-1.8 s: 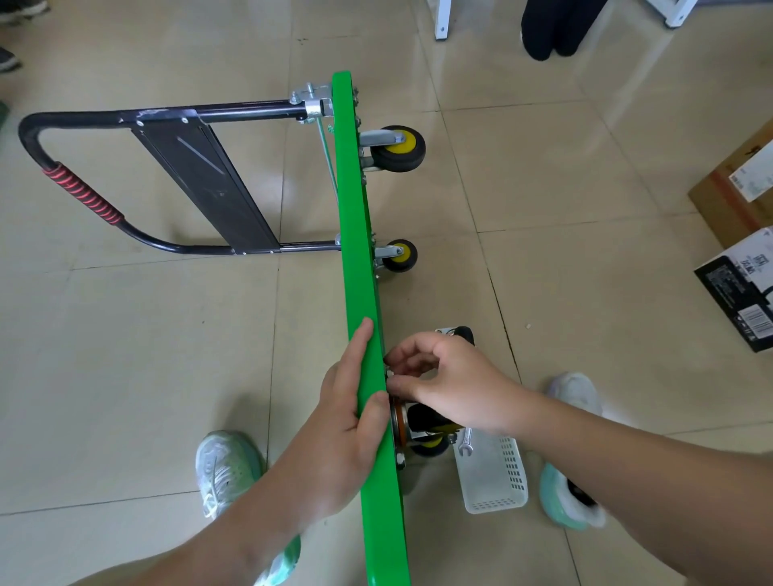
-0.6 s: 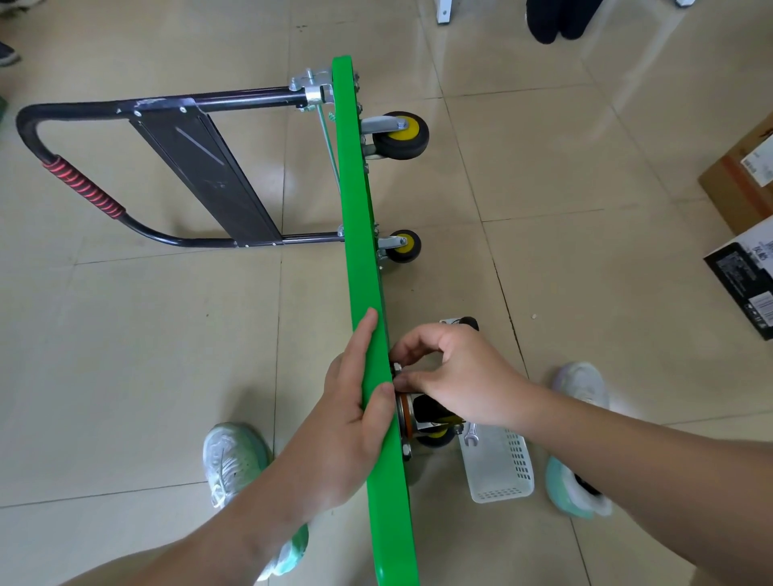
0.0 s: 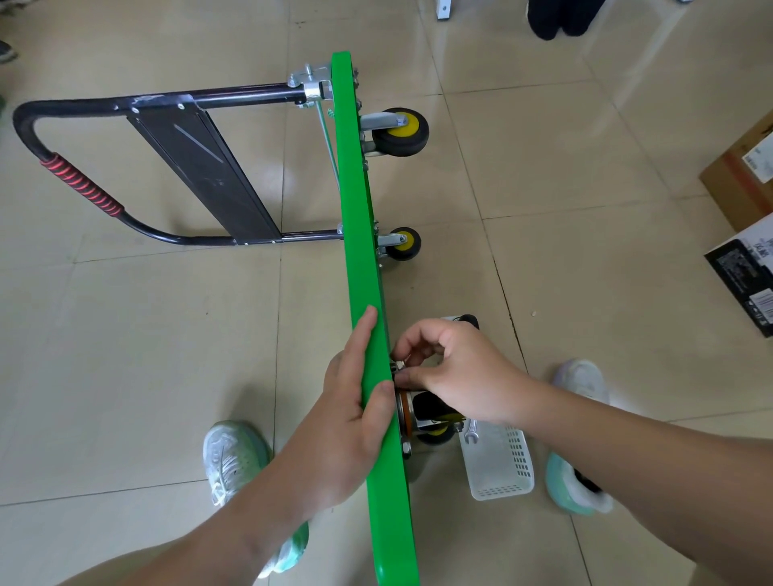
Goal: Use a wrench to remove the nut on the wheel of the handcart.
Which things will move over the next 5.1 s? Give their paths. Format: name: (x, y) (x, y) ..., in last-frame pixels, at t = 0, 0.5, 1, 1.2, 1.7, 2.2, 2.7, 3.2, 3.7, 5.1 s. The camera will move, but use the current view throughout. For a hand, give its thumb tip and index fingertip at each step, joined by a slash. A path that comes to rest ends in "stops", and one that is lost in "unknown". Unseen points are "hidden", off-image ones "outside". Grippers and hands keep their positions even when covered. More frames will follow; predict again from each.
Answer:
small metal nut: (400, 365) (504, 377) (495, 462) (508, 470) stops
right hand: (394, 378)/(397, 360) (499, 388)/(503, 377) (497, 459)/(497, 448) (501, 384)/(497, 385) (398, 358)/(405, 367) (388, 378)/(393, 368) (392, 381)/(388, 365) (389, 379)/(392, 376) (391, 371)/(392, 370) (501, 457)/(499, 453)

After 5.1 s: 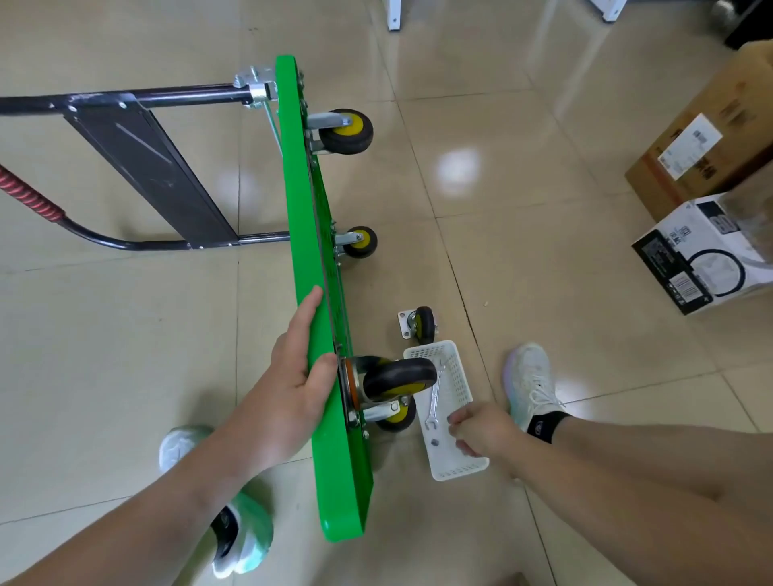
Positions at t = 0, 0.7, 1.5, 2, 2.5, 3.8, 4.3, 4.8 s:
right hand: (451, 432)/(448, 427) (351, 420)/(349, 430) (349, 423)/(342, 421) (351, 428)/(343, 422) stops

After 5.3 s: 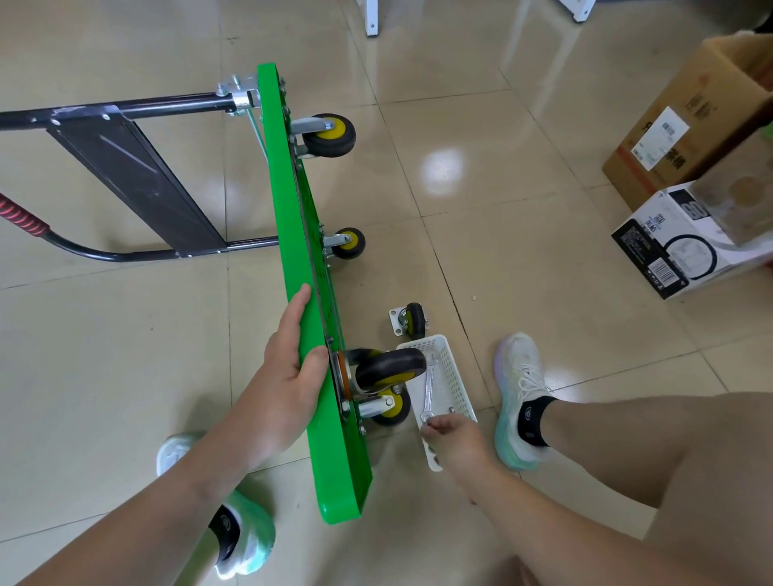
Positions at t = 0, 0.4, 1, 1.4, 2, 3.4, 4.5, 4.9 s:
small metal nut: (426, 422) (442, 400) stops
small metal nut: (345, 406) (345, 406) (346, 405) (346, 404) (348, 405) (348, 405) (346, 401) (362, 404)
right hand: (417, 429)/(423, 427) (445, 440)/(451, 433) (347, 403)/(341, 421) (343, 409)/(338, 409) (346, 403)/(343, 410) (346, 412)/(338, 411) (343, 393)/(338, 406) (361, 412)/(366, 400)

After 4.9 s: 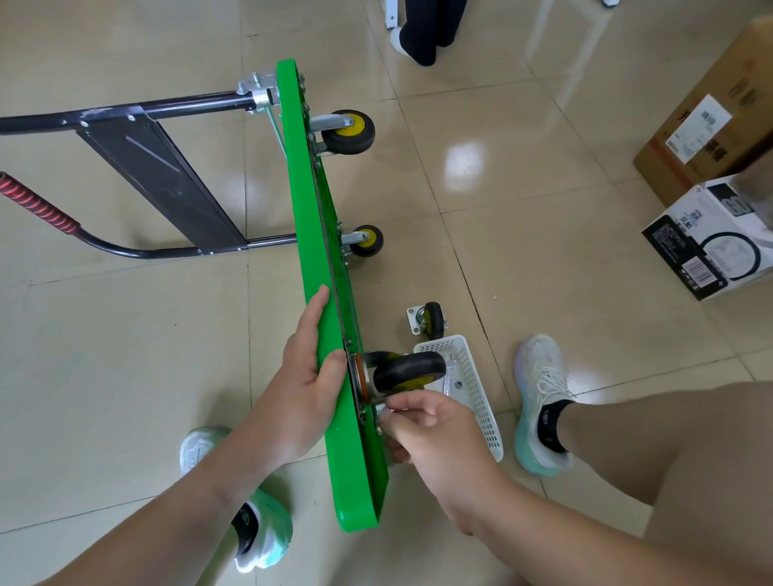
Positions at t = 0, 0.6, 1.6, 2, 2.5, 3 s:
small metal nut: (380, 408) (473, 441) hidden hidden hidden hidden
right hand: (379, 416)/(384, 404) (474, 448)/(478, 454) (400, 399)/(378, 353) (398, 399)/(376, 357) (402, 399)/(376, 360) (415, 395)/(390, 362)

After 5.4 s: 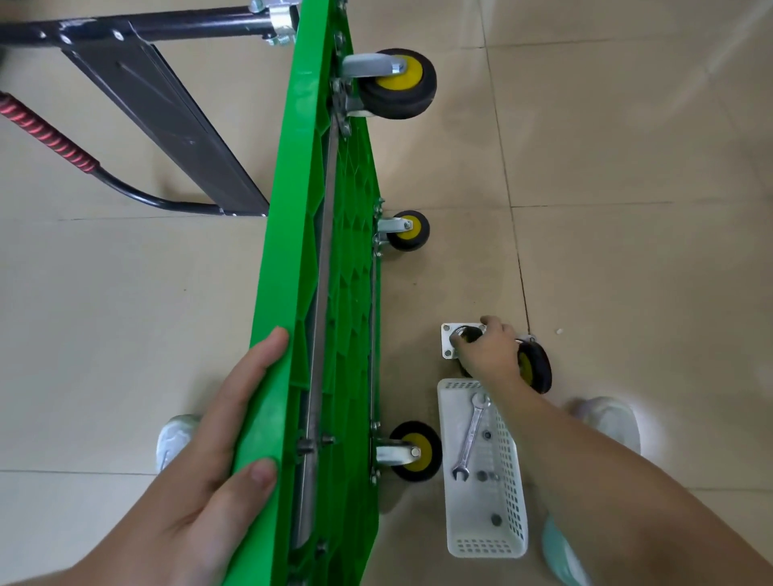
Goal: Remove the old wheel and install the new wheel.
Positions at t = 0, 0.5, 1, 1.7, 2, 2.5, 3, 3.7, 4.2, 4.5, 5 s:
black and yellow swivel caster (new): hidden hidden hidden outside (399, 562) (389, 537) (375, 520) (367, 510) (368, 510) (364, 508) (359, 504)

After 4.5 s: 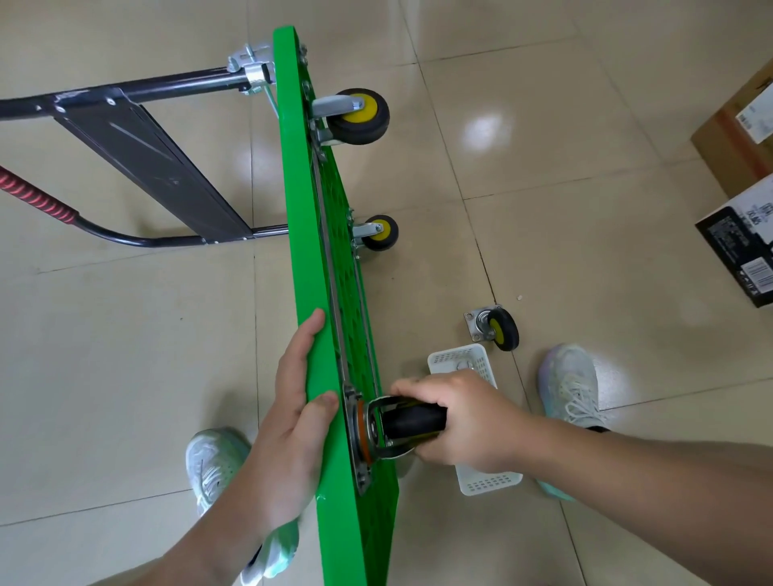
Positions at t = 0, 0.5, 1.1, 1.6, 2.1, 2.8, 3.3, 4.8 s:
small metal nut: (474, 394) (474, 394) (474, 394) (474, 394) (474, 394) hidden hidden (354, 385)
right hand: (413, 442)/(391, 414) (417, 443)/(387, 408) (417, 443)/(375, 388) (419, 444)/(379, 373) (518, 454)/(499, 420) unknown

